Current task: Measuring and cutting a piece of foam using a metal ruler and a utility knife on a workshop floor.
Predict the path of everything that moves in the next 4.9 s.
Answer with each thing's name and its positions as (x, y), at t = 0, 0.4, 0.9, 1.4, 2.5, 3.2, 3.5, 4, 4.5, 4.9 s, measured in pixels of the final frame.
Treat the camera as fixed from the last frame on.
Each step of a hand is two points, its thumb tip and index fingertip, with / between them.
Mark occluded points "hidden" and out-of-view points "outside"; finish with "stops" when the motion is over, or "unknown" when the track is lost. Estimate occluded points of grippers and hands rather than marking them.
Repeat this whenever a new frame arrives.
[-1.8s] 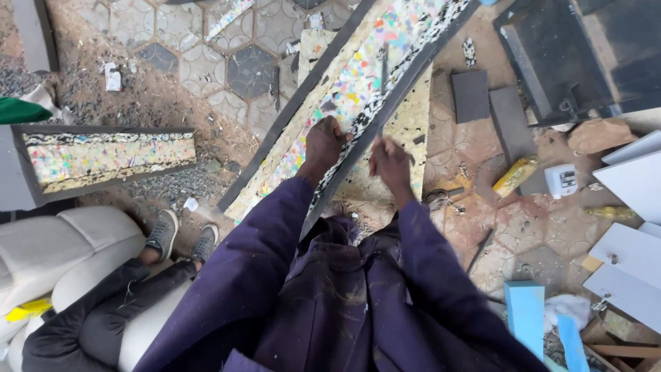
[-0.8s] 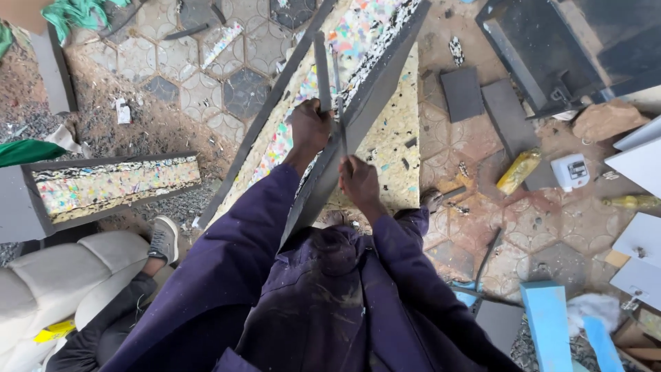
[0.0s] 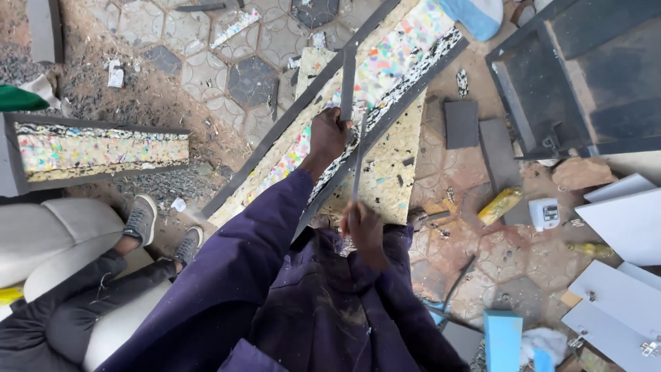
long metal knife blade: (359, 160) (351, 166) (355, 160) (360, 130) (349, 171) (349, 173) (357, 131) (352, 130) (349, 131) (345, 150)
thin grey foam strip: (348, 85) (346, 83) (337, 74) (338, 83) (337, 78) (360, 81) (353, 79) (346, 86) (338, 71) (328, 70)
left hand: (347, 120)/(339, 127) (344, 114)/(336, 122) (336, 107)/(329, 115) (360, 144)/(349, 134) (352, 131)/(347, 133) (362, 142)/(351, 140) (351, 133)/(344, 135) (348, 130)/(341, 134) (344, 125)/(340, 131) (327, 111)/(325, 113)
right hand: (350, 204)/(342, 216) (339, 206)/(332, 224) (343, 202)/(335, 217) (346, 178)/(337, 192) (339, 212)/(331, 227) (339, 209)/(328, 223) (347, 181)/(337, 193) (342, 178)/(333, 195) (336, 185)/(334, 201) (339, 199)/(331, 214)

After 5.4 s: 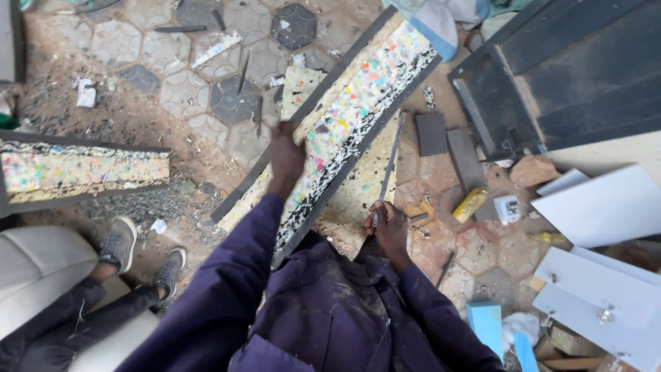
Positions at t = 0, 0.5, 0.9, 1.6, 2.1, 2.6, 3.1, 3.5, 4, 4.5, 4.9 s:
long multicolored foam block with grey sides: (336, 132) (330, 136) (338, 147) (325, 161) (316, 159) (337, 144) (343, 140) (339, 139) (334, 141) (330, 136) (330, 136)
long metal knife blade: (391, 160) (420, 174) (400, 185) (381, 212) (356, 232) (372, 186) (376, 170) (380, 140) (375, 131) stops
left hand: (307, 139)/(295, 125) (337, 159)/(336, 155) (314, 221)/(314, 221) (255, 217)/(255, 217) (271, 218)/(272, 217) (328, 180)/(327, 179) (347, 145)/(347, 145) (324, 175)/(312, 179) (319, 181)/(306, 184) stops
right hand: (378, 202)/(368, 214) (408, 213)/(397, 222) (390, 227)/(381, 235) (362, 253)/(355, 258) (340, 275)/(329, 278) (355, 225)/(340, 230) (361, 208)/(349, 215) (361, 179)/(349, 186) (360, 174)/(348, 180) (356, 179)/(345, 189) (355, 181)/(344, 190)

